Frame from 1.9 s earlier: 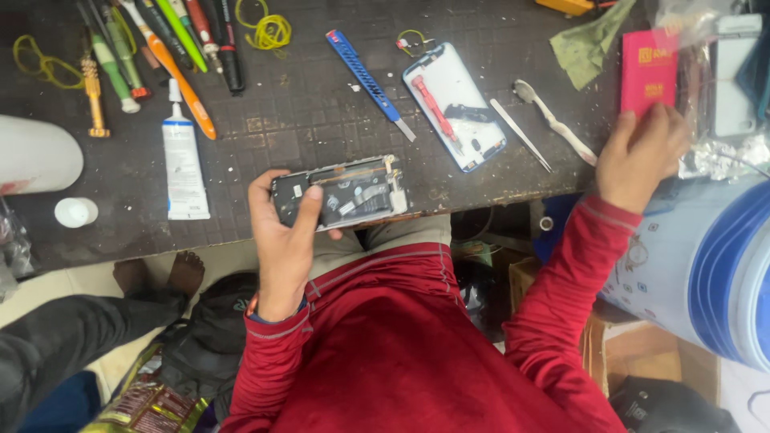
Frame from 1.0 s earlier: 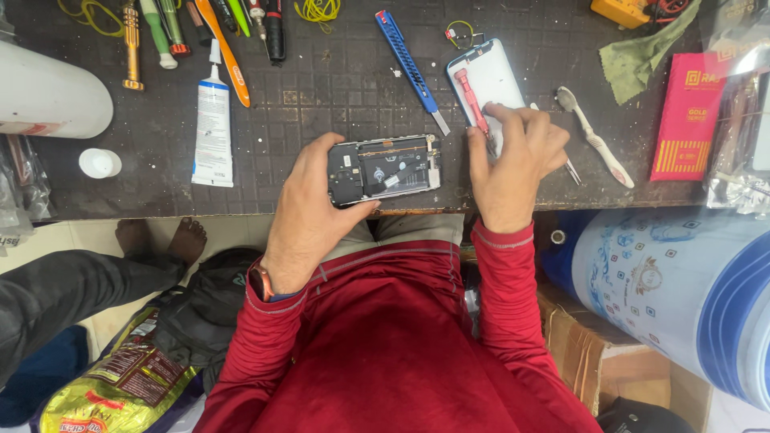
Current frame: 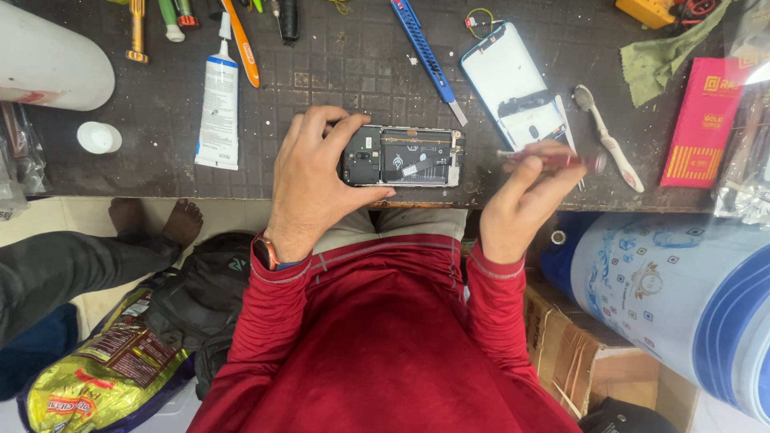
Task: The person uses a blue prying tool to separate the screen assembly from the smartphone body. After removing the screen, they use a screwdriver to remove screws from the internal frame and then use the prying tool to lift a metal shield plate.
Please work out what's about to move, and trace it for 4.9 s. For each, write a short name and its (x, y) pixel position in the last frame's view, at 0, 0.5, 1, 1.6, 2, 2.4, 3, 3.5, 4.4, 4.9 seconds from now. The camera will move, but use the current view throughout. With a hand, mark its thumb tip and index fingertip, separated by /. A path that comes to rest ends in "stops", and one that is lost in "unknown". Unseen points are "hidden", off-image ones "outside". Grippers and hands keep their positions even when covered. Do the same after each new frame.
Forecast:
opened smartphone body: (401, 156) (405, 151) (405, 153) (394, 152) (392, 147) (388, 140) (390, 142) stops
small pinkish-red screwdriver: (551, 159) (438, 159) (410, 155) hidden hidden hidden hidden hidden (404, 150) (525, 152)
left hand: (385, 192)/(364, 121) (394, 193)/(369, 116) (395, 183)/(373, 115) (383, 176)/(366, 112) (375, 173)/(362, 110) (380, 168)/(361, 108) (386, 173)/(364, 107) (385, 174)/(362, 109) (375, 158)/(370, 139) (396, 149)/(392, 145)
right hand: (532, 158)/(547, 149) (426, 164)/(482, 129) (397, 158)/(431, 129) (375, 167)/(369, 141) (365, 165)/(366, 144) (369, 157)/(367, 133) (385, 163)/(369, 138) (384, 167)/(378, 137) (416, 148)/(412, 134) (543, 154)/(553, 133)

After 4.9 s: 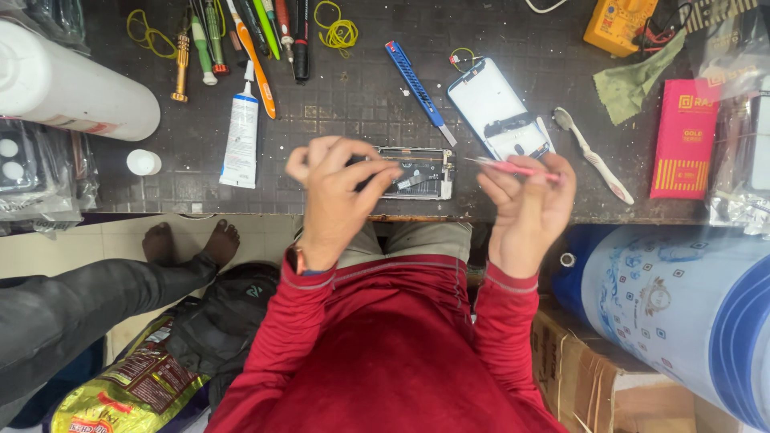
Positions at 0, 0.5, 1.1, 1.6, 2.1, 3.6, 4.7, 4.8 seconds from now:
opened smartphone body: (399, 172) (399, 172) (398, 169) (401, 170) (402, 169) (390, 157) (395, 160) (395, 161)
small pinkish-red screwdriver: (515, 170) (520, 191) (421, 188) (401, 196) hidden hidden hidden hidden
left hand: (397, 172)/(394, 169) (492, 127)/(489, 88) (346, 156)/(343, 147) (348, 154)/(345, 146) (349, 154)/(345, 147) (345, 142)/(341, 134) stops
right hand: (537, 174)/(545, 154) (539, 196)/(554, 179) (401, 193)/(444, 161) (389, 197)/(399, 185) (391, 209)/(386, 196) (391, 193)/(365, 172) (384, 185)/(387, 167) (386, 180)/(390, 166)

